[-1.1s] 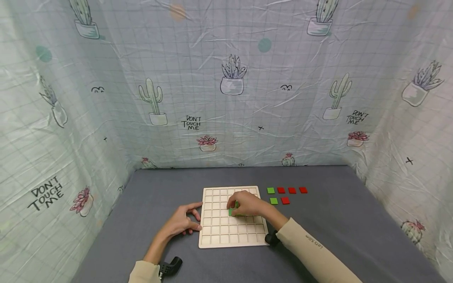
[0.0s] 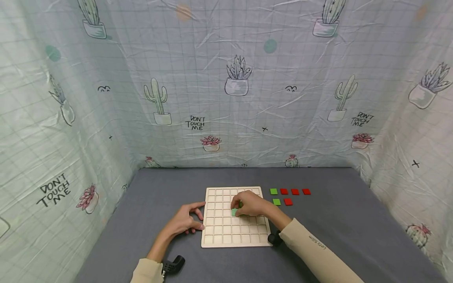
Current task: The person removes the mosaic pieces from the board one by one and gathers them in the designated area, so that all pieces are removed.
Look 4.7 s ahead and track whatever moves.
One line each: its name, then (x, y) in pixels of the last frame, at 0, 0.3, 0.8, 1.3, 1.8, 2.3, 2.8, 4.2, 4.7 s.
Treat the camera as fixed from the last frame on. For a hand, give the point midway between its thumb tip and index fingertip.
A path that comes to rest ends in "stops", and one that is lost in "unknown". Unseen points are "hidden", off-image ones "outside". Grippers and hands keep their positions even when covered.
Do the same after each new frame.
teal green square tile: (234, 212) (234, 212) (235, 212) (235, 212) (238, 209) (248, 206) (260, 202) (297, 199) (301, 201)
right hand: (232, 214) (232, 215) (233, 212) (233, 212) (236, 207) (247, 204) (259, 200) (296, 197) (300, 199)

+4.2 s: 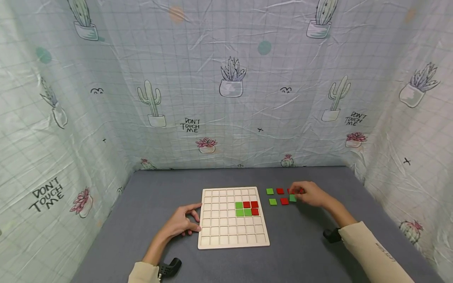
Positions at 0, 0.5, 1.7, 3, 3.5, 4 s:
right hand: (291, 196) (295, 198) (294, 201) (293, 199) (282, 195) (267, 194)

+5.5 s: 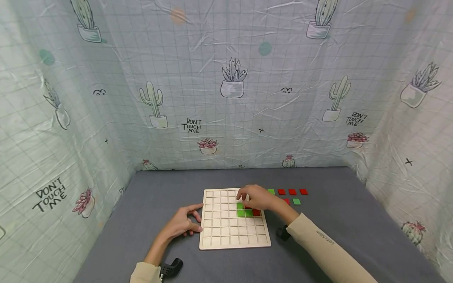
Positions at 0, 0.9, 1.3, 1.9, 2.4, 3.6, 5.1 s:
lime green square tile: (240, 206) (240, 205) (240, 205) (240, 205) (240, 205) (241, 204) (274, 198)
right hand: (239, 203) (238, 206) (238, 206) (239, 205) (239, 204) (240, 202) (273, 196)

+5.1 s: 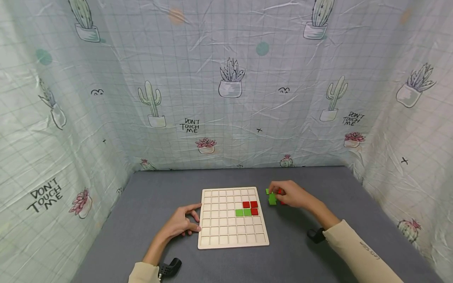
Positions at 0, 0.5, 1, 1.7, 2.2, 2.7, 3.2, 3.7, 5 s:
lime green square tile: (273, 197) (287, 196) (299, 198) (306, 199) stops
right hand: (272, 196) (286, 195) (298, 196) (305, 198) (305, 199) stops

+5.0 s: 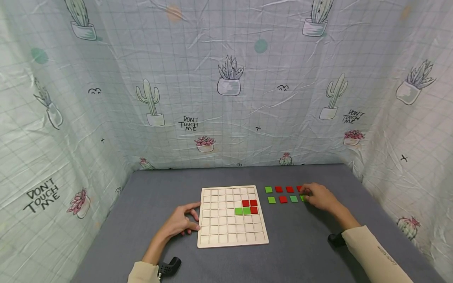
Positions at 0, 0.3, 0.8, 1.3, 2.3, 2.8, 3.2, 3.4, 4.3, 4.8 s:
right hand: (301, 196) (296, 195) (282, 194) (263, 197) (252, 211) (252, 211) (253, 210) (254, 210) stops

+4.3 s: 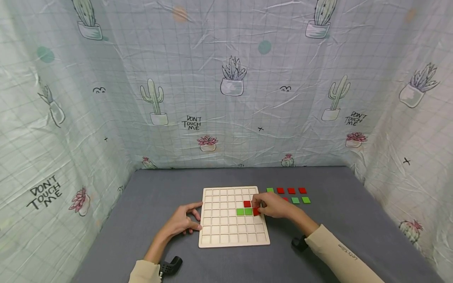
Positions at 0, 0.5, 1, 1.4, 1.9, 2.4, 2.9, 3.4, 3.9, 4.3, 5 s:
red square tile: (256, 211) (258, 209) (271, 207) (277, 211) (276, 213) stops
right hand: (256, 210) (258, 208) (272, 207) (277, 210) (276, 212) (277, 213) (275, 214) (275, 213) (274, 210) (264, 208) (246, 207)

